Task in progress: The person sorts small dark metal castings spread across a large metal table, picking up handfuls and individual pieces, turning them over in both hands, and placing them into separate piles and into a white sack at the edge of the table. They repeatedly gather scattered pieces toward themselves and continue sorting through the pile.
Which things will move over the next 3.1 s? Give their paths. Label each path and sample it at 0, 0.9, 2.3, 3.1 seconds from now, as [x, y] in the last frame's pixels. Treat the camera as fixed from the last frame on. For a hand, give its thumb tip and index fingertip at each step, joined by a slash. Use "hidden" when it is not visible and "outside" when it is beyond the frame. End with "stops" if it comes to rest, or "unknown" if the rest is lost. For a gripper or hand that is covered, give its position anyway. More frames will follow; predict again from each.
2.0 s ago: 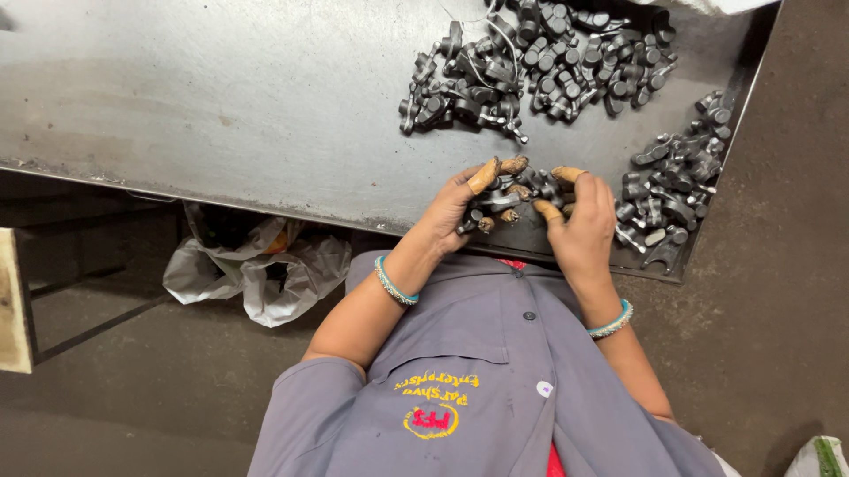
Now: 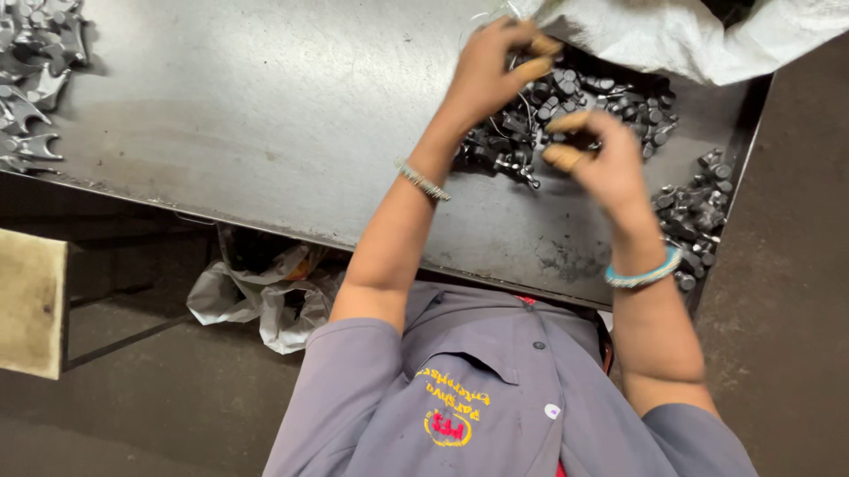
thin bent wire: [523, 93] hidden [361, 55] [361, 55]
cluster of dark metal castings: [494, 146] [494, 146] [488, 163] [505, 178]
small bunch of dark metal castings: hidden [537, 199] [532, 193] [573, 219]
right hand: [547, 149]/[558, 120] [530, 220]/[537, 194] [516, 211]/[533, 184] [596, 227]/[596, 200]

